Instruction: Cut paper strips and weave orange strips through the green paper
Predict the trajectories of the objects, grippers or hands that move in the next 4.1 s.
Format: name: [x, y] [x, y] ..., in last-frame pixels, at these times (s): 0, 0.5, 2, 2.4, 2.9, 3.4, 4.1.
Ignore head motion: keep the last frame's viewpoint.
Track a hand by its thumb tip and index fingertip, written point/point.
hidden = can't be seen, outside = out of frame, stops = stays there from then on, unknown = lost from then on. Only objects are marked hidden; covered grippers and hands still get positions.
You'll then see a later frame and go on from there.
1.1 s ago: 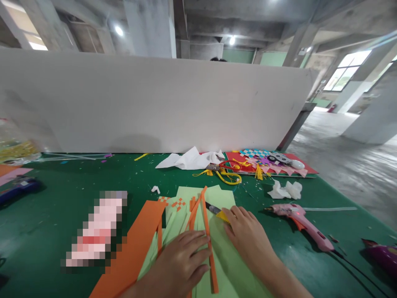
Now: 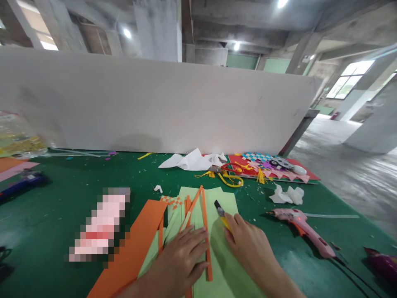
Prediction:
yellow utility knife: [225, 222] [228, 225] [229, 224] [230, 224] [251, 249] [252, 267] [249, 283]
orange paper strip: [206, 228] [205, 228] [208, 223] [210, 223] [207, 218] stops
left hand: [207, 262]/[213, 247] [209, 265]/[215, 254] [212, 269]/[213, 261] [208, 270]/[215, 257] [204, 257]/[213, 253] [196, 253]/[215, 254] [201, 257]/[213, 255]
right hand: [230, 227]/[225, 217] [230, 228]/[226, 220] [230, 227]/[227, 219] [232, 227]/[226, 217] [268, 259]/[241, 244] [267, 280]/[240, 266] outside/[237, 277]

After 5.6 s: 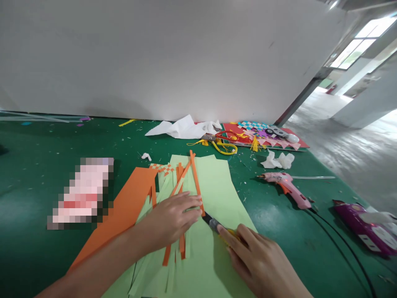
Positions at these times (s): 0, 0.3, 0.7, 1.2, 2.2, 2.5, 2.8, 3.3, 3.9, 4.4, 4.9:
yellow utility knife: [230, 233] [230, 230] [228, 226] [230, 232] [230, 230] [227, 224] [223, 218] [225, 226] [226, 234] [224, 226] [222, 218]
orange paper strip: [197, 182] [197, 182] [197, 182] [198, 186] [198, 186] [198, 186] [198, 186] [198, 191] [198, 196] stops
left hand: [196, 219]/[202, 216] [195, 219]/[202, 216] [196, 218]/[201, 216] [196, 224]/[205, 218] [195, 225]/[202, 220] [196, 225]/[202, 220] [195, 225]/[199, 222] [199, 233]/[207, 224] [208, 234]/[202, 203] stops
right hand: [233, 246]/[219, 229] [233, 240]/[219, 225] [233, 236]/[218, 221] [233, 244]/[220, 226] [233, 241]/[220, 225] [231, 234]/[218, 219] [228, 228]/[215, 212] [227, 236]/[215, 219] [230, 247]/[216, 228] [228, 238]/[215, 221] [224, 227]/[212, 210]

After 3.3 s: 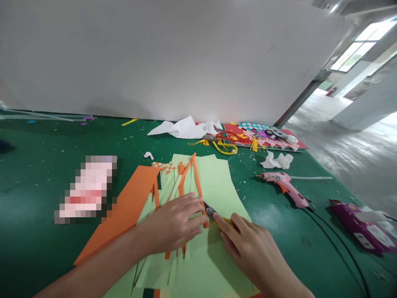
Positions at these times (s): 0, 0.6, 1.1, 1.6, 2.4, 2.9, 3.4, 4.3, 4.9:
yellow utility knife: [225, 222] [225, 230] [224, 222] [221, 214] [225, 230] [220, 217] [223, 221] stops
orange paper strip: [199, 189] [199, 193] [199, 194] [200, 195] [200, 211] [200, 211] [204, 218] [204, 225] [206, 235]
left hand: [200, 228]/[207, 220] [209, 230]/[203, 200] [209, 229]/[202, 203] [207, 229]/[203, 202] [207, 226]/[204, 196] [206, 226]/[205, 196] [206, 228]/[206, 203] [207, 227]/[203, 197] [206, 231]/[205, 206]
right hand: [226, 231]/[215, 215] [229, 242]/[216, 224] [228, 234]/[215, 217] [223, 223]/[212, 207] [227, 241]/[214, 222] [224, 226]/[212, 210] [226, 230]/[214, 214] [224, 226]/[212, 211] [227, 230]/[214, 213]

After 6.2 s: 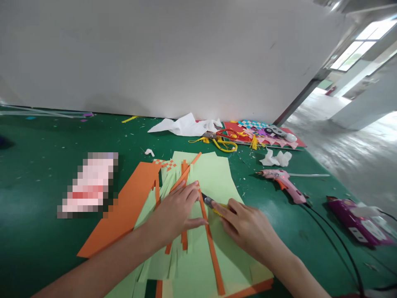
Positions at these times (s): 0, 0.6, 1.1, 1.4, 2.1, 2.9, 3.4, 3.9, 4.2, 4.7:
yellow utility knife: [221, 209] [220, 204] [219, 198] [218, 196] [220, 190] [231, 194] stops
orange paper strip: [208, 233] [209, 233] [208, 232] [208, 232] [208, 232] [210, 234] [205, 214] [202, 206] [199, 201] [199, 199]
left hand: [209, 224]/[199, 204] [208, 223]/[200, 202] [208, 223]/[200, 203] [208, 223]/[200, 203] [209, 223]/[200, 205] [207, 220]/[202, 205] [197, 202]/[197, 192] [197, 201]/[194, 191] [185, 189]/[189, 186] [169, 177]/[176, 173]
right hand: [226, 217]/[213, 204] [223, 210]/[211, 197] [220, 204]/[210, 192] [220, 202]/[209, 190] [220, 195]/[212, 184] [232, 274]/[219, 264] [220, 255]/[211, 245] [213, 237]/[206, 235] [206, 242]/[201, 229] [207, 242]/[199, 227]

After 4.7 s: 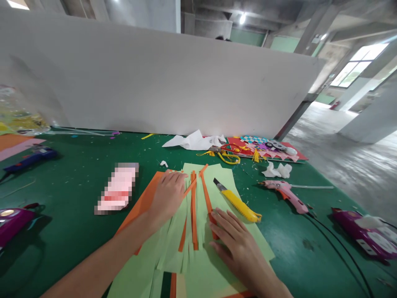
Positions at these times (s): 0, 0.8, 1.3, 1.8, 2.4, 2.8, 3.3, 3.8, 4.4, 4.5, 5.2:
yellow utility knife: [236, 201] [236, 201] [236, 201] [236, 201] [236, 201] [236, 201] [236, 201] [236, 201] [235, 199] [235, 199] [250, 250]
orange paper strip: [208, 201] [208, 202] [199, 208] [200, 231] stops
orange paper strip: [188, 190] [186, 178] [194, 186] [211, 202] [209, 204] [208, 205] [208, 201] [209, 200] [208, 197] stops
left hand: [183, 183]/[188, 180] [189, 175]/[186, 184] [195, 180]/[192, 189] [212, 206]/[208, 212] [206, 207]/[202, 212] [201, 209]/[210, 204] [208, 212]/[212, 209] [208, 213]/[213, 205] [209, 216]/[212, 208] [210, 217]/[213, 208] [212, 218]/[211, 212]
right hand: [216, 239]/[208, 226] [215, 239]/[207, 227] [206, 253]/[196, 235] [221, 211]/[218, 206] [213, 200]/[214, 211] [215, 205]/[211, 206] [218, 227]/[211, 220] [220, 233]/[213, 227] [237, 205]/[235, 192] [236, 203]/[232, 194] [261, 260]/[245, 245]

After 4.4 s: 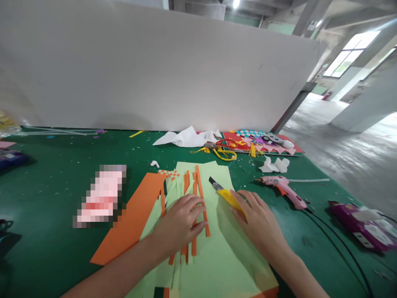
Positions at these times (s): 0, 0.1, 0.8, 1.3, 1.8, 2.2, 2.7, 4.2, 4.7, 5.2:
yellow utility knife: [232, 199] [232, 200] [248, 255] [246, 257] [245, 256] [245, 257] [244, 254] stops
left hand: [204, 222]/[207, 211] [205, 223]/[208, 212] [207, 224]/[206, 216] stops
right hand: [234, 207]/[232, 193] [233, 205]/[228, 194] [261, 268]/[243, 252] [259, 269]/[240, 255] [257, 271]/[240, 255] [258, 269]/[239, 253] [256, 267]/[238, 250] stops

